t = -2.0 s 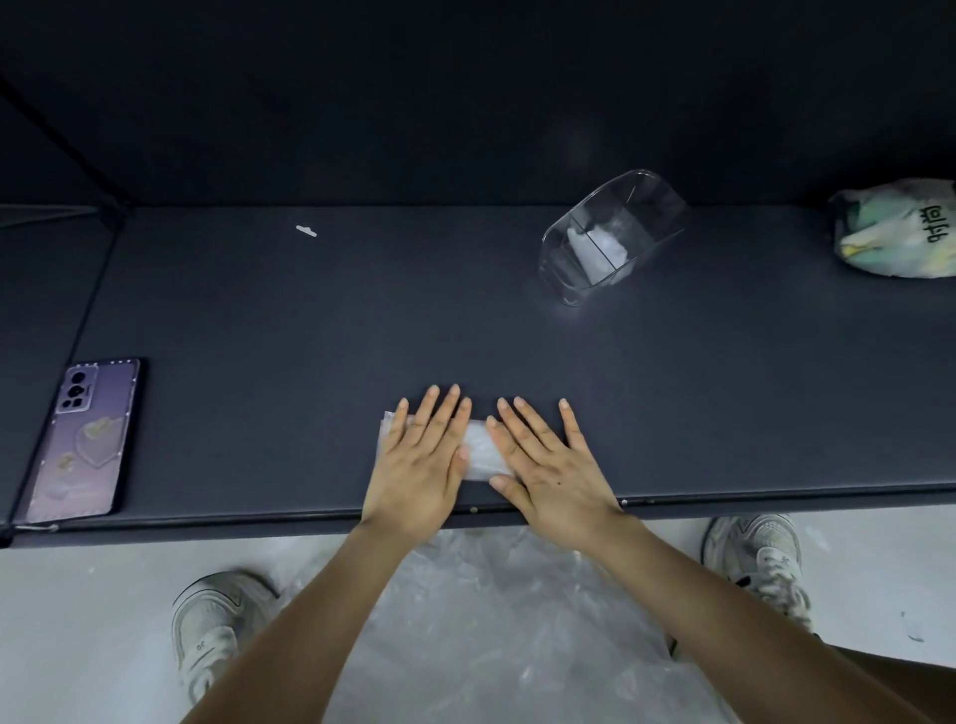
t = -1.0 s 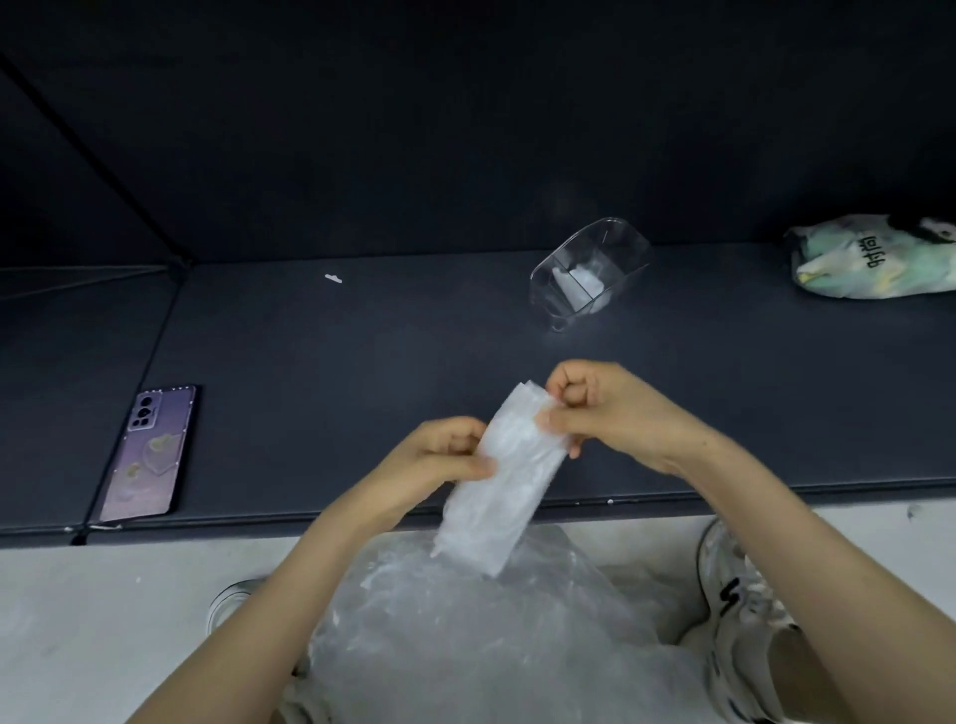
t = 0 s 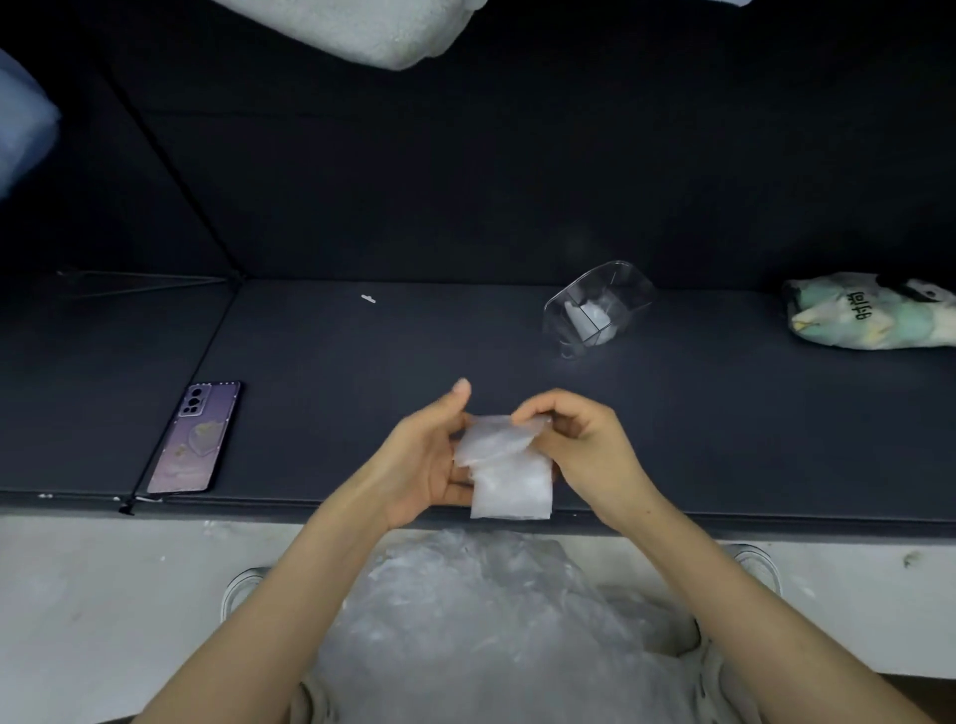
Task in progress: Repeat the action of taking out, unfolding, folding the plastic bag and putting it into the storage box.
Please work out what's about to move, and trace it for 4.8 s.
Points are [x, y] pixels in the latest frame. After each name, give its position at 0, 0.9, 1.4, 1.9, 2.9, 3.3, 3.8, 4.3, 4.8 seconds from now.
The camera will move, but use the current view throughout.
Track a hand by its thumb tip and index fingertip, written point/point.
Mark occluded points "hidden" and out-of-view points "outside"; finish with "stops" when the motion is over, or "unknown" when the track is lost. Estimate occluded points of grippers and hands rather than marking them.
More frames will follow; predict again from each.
translucent plastic bag: [508, 469] [583, 369] [639, 326] [591, 345] [586, 375] [588, 376] [585, 332] [581, 318] [581, 318]
clear plastic storage box: [597, 307] [597, 307] [603, 300] [591, 341] [580, 366] [579, 365] [593, 320] [581, 309] [581, 309]
left hand: [483, 395]/[512, 433] [573, 385]/[568, 364] [597, 344]/[548, 284] [582, 390]/[549, 327] [575, 409]/[547, 338] [574, 409]/[546, 338] [573, 367]/[539, 308] [469, 398]/[450, 375] [440, 452]/[425, 419]
right hand: [529, 434]/[512, 426] [591, 377]/[590, 377] [649, 329]/[649, 328] [605, 333]/[605, 340] [577, 382]/[570, 354] [575, 383]/[568, 358] [638, 359]/[639, 353] [603, 512]/[611, 524] [562, 606]/[562, 606]

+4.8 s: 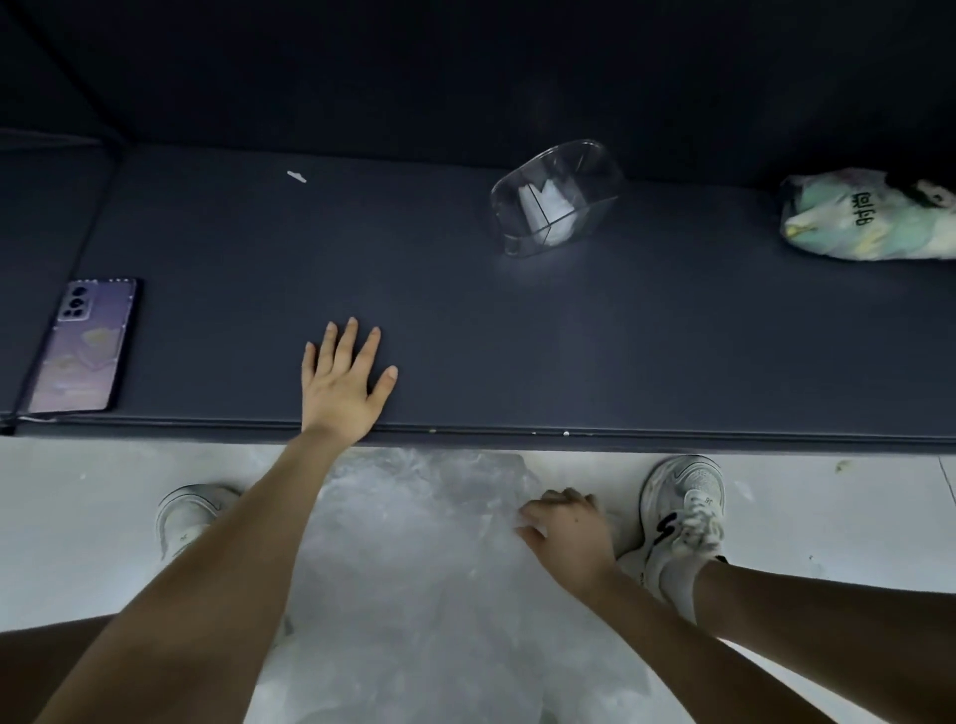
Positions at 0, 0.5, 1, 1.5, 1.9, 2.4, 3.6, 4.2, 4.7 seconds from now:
translucent plastic bag: hidden [525, 530] [490, 583] [521, 566] [528, 522] [421, 436] [462, 432] [414, 453] [389, 404]
left hand: [389, 366]/[371, 329] [516, 489]/[495, 436] [417, 547]/[430, 570] [342, 590]/[322, 575] [560, 501]/[507, 427] [370, 319]/[385, 362] [430, 383]/[415, 413] [426, 321]/[430, 317] [237, 250]/[293, 281]
right hand: [515, 521]/[516, 520] [516, 447]/[552, 490] [518, 554]/[528, 521] [569, 485]/[615, 505] [497, 361]/[509, 386] [547, 251]/[573, 215] [525, 277]/[508, 284] [430, 285]/[421, 286] [411, 351]/[426, 357]

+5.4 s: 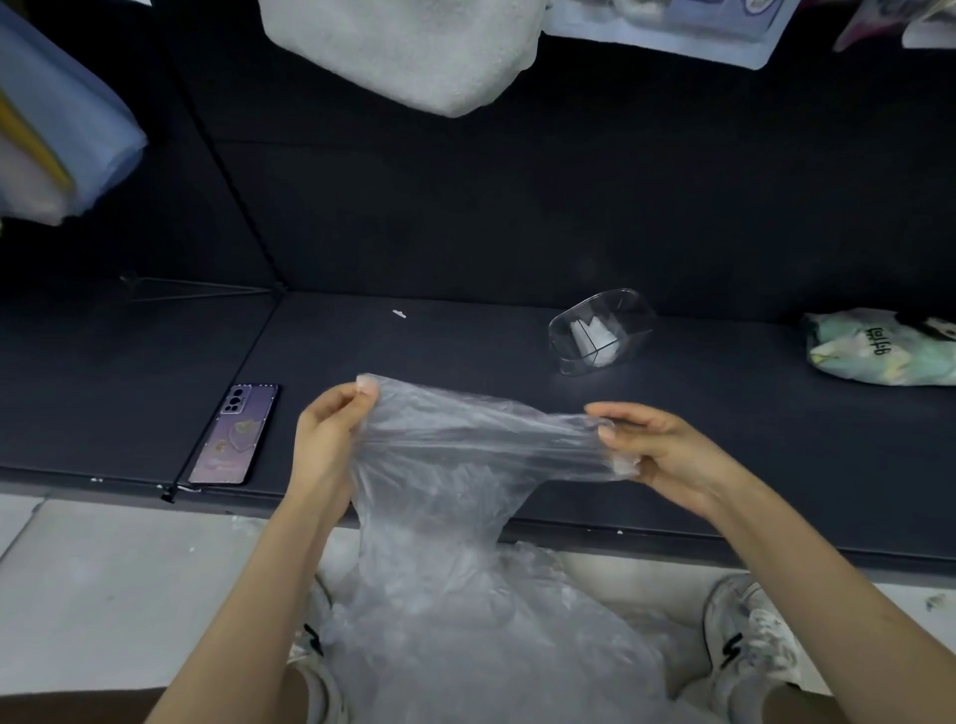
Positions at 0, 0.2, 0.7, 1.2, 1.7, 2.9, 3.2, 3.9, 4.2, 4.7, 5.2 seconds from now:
translucent plastic bag: [448, 463] [445, 455] [441, 446] [462, 423] [478, 406] [478, 440] [467, 438] [473, 431] [476, 437] [466, 438] [457, 431]
left hand: [373, 379]/[380, 396] [358, 374]/[362, 379] [330, 361]/[338, 365] [376, 349]/[384, 361] [399, 359]/[413, 385] [421, 469]/[420, 475] [404, 453]/[392, 463] [385, 469]/[383, 473] [386, 474]/[389, 477] [385, 472]/[387, 483] [369, 451]/[366, 451]
right hand: [594, 437]/[580, 411] [584, 449]/[568, 409] [566, 417]/[590, 440] [576, 358]/[591, 351] [461, 423]/[470, 398] [547, 477]/[558, 457] [564, 497]/[580, 508] [586, 493]/[595, 490] [567, 459]/[589, 448] [419, 391]/[422, 372] [429, 396]/[440, 369]

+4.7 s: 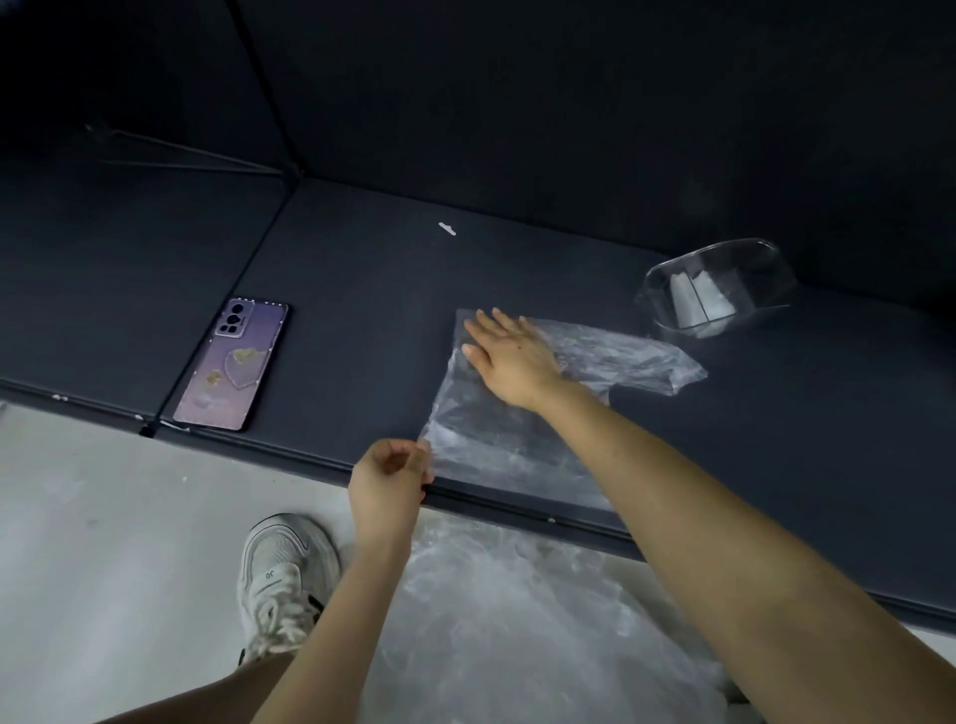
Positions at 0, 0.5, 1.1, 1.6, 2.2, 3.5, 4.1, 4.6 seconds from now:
translucent plastic bag: [523, 411] [517, 405] [536, 409] [518, 406] [521, 411] [537, 454] [541, 450] [547, 444]
left hand: [418, 442]/[421, 457] [405, 421]/[398, 415] [471, 417]/[456, 382] [507, 338]/[495, 298] [490, 440]/[487, 403] [461, 405]/[453, 429] [503, 440]/[492, 396] [511, 451]/[492, 391]
right hand: [468, 341]/[471, 314] [488, 356]/[501, 318] [599, 405]/[614, 382] [540, 346]/[557, 320] [527, 445]/[537, 413] [554, 422]/[565, 432] [562, 407]/[572, 422] [524, 437]/[531, 403]

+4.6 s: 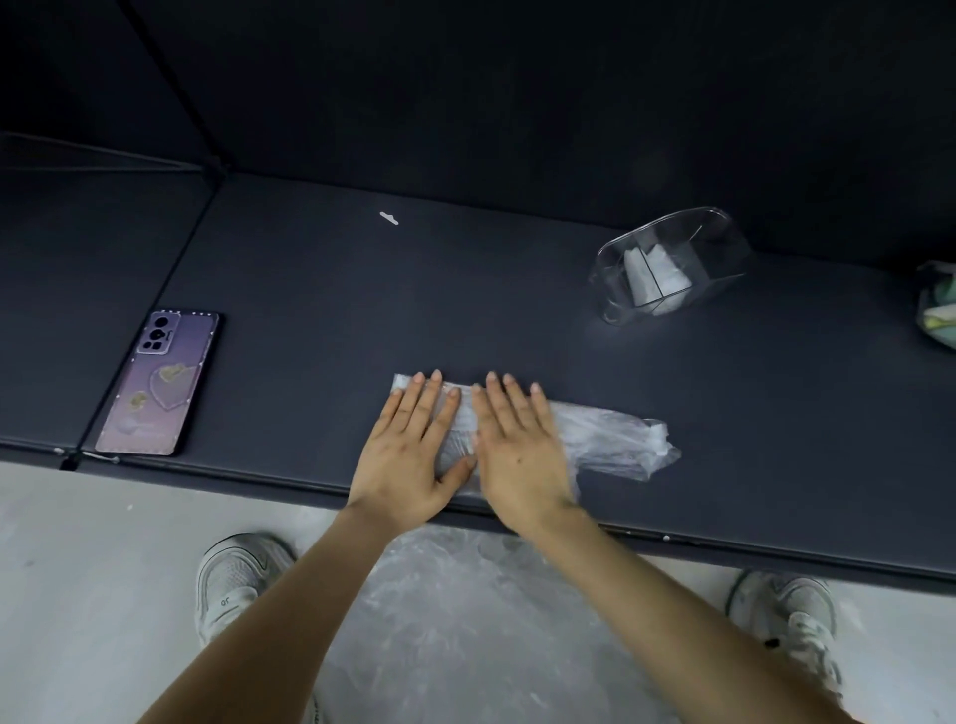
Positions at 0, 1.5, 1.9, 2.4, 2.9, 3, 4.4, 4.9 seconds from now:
translucent plastic bag: [508, 439] [517, 430] [514, 426] [516, 427] [515, 428] [512, 428] [537, 434] [538, 419]
left hand: [470, 449]/[447, 388] [437, 407]/[430, 401] [396, 386]/[385, 385] [470, 420]/[447, 386] [480, 428]/[459, 381] [481, 429]/[460, 384] [499, 431]/[494, 389] [539, 438]/[542, 435]
right hand: [482, 434]/[488, 397] [551, 403]/[547, 415] [549, 402]/[549, 420] [545, 398]/[550, 419] [494, 431]/[493, 399] [528, 432]/[527, 397] [573, 436]/[585, 448] [607, 413]/[587, 417]

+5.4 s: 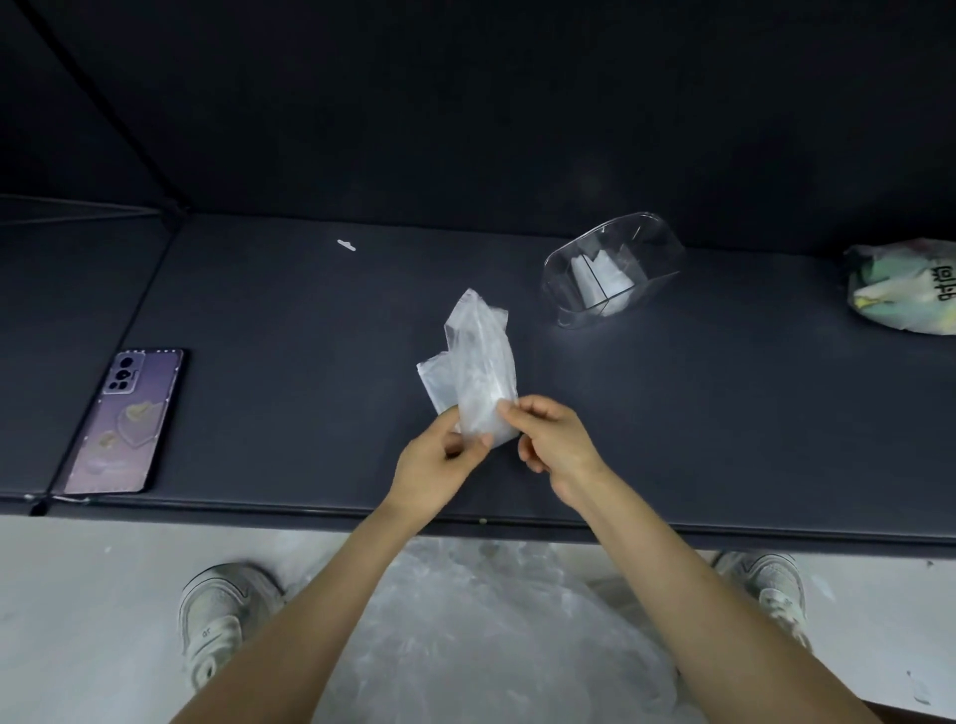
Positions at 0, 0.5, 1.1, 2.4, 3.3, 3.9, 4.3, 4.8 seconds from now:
translucent plastic bag: [475, 373] [475, 424] [503, 456] [498, 446] [505, 459] [521, 434] [525, 410] [527, 445]
left hand: [488, 435]/[484, 410] [447, 375]/[419, 359] [499, 440]/[502, 410] [472, 447]/[470, 414] [500, 438]/[500, 407] [514, 423]/[514, 420] [508, 415]/[508, 385] [529, 447]/[522, 400]
right hand: [498, 404]/[501, 419] [506, 444]/[513, 454] [531, 456]/[543, 466] [517, 447]/[528, 418] [558, 438]/[573, 439] [540, 427]/[534, 419] [542, 406]/[543, 384] [559, 415]/[547, 399]

